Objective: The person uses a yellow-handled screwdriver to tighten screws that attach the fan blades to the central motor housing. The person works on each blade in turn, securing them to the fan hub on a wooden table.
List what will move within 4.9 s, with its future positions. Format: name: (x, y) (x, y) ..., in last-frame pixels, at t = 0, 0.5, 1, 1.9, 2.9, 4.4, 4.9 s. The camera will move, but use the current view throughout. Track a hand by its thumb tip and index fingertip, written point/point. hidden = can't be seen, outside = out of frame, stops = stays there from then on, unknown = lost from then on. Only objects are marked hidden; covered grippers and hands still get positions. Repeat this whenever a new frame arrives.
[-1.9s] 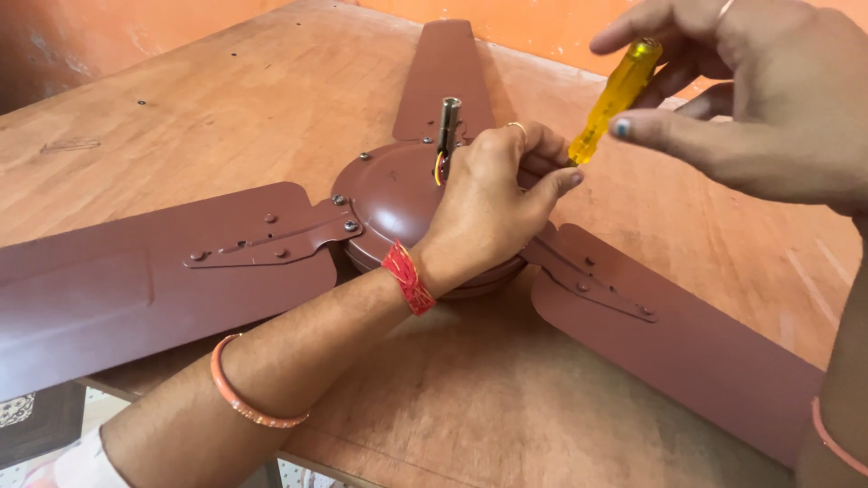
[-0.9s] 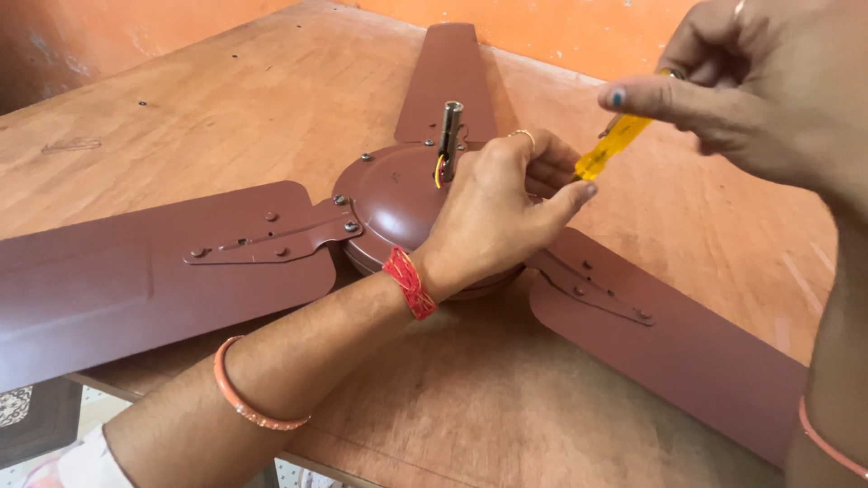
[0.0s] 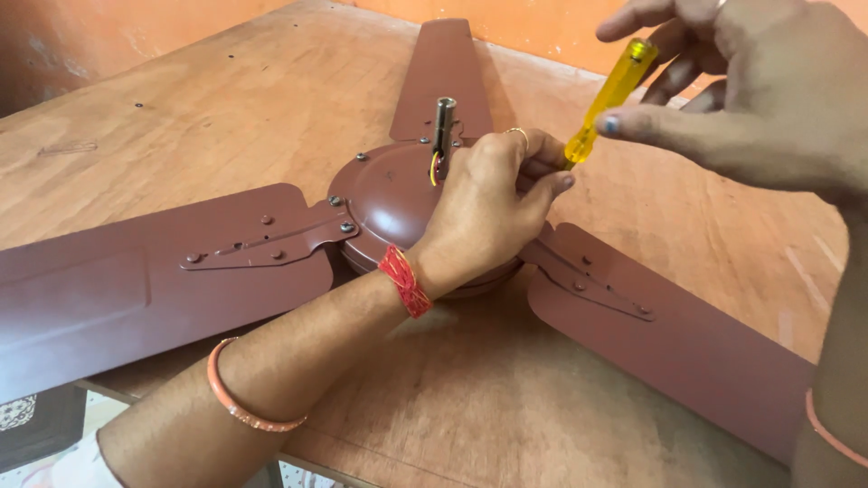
yellow-handled screwdriver: (604, 111) (593, 128) (603, 129) (576, 118) (586, 130) stops
left hand: (567, 175)/(564, 162) (572, 190)/(550, 171) (575, 182)/(569, 160) (562, 174)/(551, 174) (565, 186)/(558, 166) (571, 195)/(559, 162) (562, 189)/(561, 163)
right hand: (608, 111)/(621, 59) (593, 90)/(661, 127) (605, 106)/(658, 115) (586, 94)/(636, 116) (599, 115)/(613, 112) (584, 89)/(639, 116) (593, 109)/(609, 98)

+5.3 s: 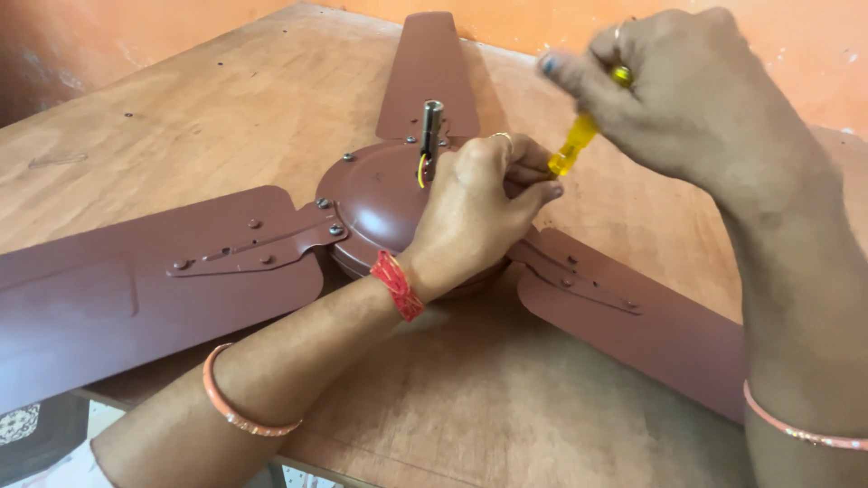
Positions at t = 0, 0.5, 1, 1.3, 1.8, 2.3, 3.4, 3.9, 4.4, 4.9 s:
yellow-handled screwdriver: (583, 130) (576, 127) (571, 128) (578, 131) (574, 132) (565, 126) (567, 127) (574, 131) (561, 127) (569, 127)
right hand: (561, 73)/(618, 101) (581, 103)/(616, 112) (576, 122)/(574, 98) (583, 119)/(603, 111) (575, 146)/(558, 107) (560, 129)/(593, 114) (547, 99)/(605, 114) (585, 130)/(575, 105) (548, 103)/(594, 104) (594, 110)/(578, 84)

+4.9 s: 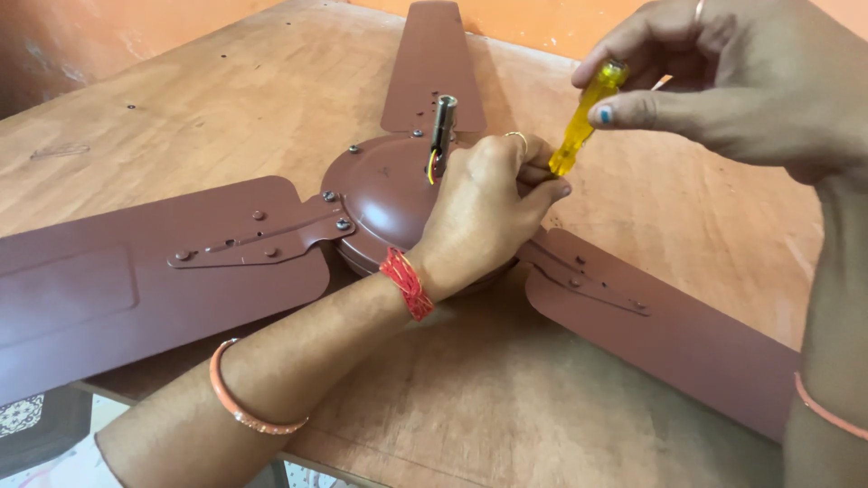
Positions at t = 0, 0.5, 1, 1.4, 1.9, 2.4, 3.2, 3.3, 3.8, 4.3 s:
right hand: (605, 110)/(589, 84) (588, 96)/(602, 88) (574, 126)/(578, 102) (583, 127)/(593, 100) (592, 117)/(608, 113) (574, 116)/(617, 129) (583, 132)/(592, 121) (574, 132)/(587, 124) (579, 135)/(591, 124) (591, 132)/(604, 122)

